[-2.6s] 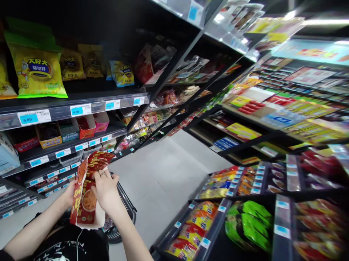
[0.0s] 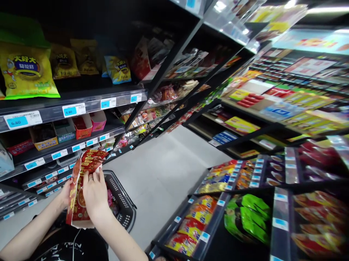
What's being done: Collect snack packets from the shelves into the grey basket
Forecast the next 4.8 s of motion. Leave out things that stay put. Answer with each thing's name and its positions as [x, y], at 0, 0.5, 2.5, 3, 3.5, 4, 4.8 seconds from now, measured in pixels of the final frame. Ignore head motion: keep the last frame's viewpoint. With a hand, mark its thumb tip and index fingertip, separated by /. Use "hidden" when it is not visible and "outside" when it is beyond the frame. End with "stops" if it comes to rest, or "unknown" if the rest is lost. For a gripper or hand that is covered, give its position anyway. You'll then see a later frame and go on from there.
red snack packet: [82, 199] [85, 204] [115, 194] [109, 182] hidden hidden hidden
red snack packet: hidden hidden [82, 196] [82, 196] [82, 195] [86, 204] [91, 193]
right hand: [87, 181]/[87, 170] [92, 185]/[90, 177] [135, 167]/[131, 175] [132, 175]/[129, 179] [96, 174]/[93, 173] [85, 182]/[81, 175] [95, 173]/[91, 174]

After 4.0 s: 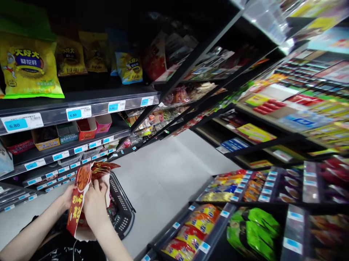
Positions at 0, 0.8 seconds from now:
red cardboard snack display box: [87, 202] [88, 192]
red snack packet: [85, 214] [91, 204]
left hand: [79, 185]/[84, 186] [83, 180]/[91, 183]
right hand: [86, 189]/[82, 181] [97, 182]/[92, 183]

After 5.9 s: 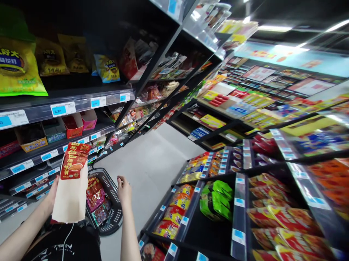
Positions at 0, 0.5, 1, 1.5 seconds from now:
red snack packet: hidden hidden [87, 178] [132, 210]
right hand: [119, 176]/[115, 177] [85, 172]/[81, 162] [96, 167]/[95, 169] [125, 168]/[128, 182]

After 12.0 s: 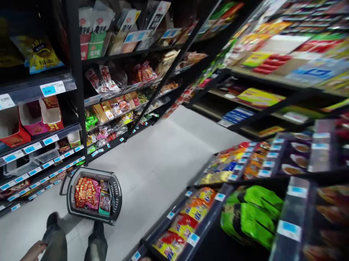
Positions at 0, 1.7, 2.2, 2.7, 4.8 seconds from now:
grey shopping basket: [94, 194] [94, 194] [94, 194] [113, 195] [102, 190]
green bamboo shoot packet: hidden hidden hidden [101, 153] [125, 156]

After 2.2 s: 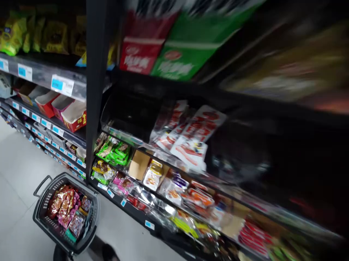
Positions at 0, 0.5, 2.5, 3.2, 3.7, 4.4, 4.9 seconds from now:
grey shopping basket: [67, 213] [70, 220] [74, 205] [75, 204] [76, 202] [77, 204] [76, 205]
green bamboo shoot packet: hidden [103, 182] [107, 222] [98, 213] [90, 210] stops

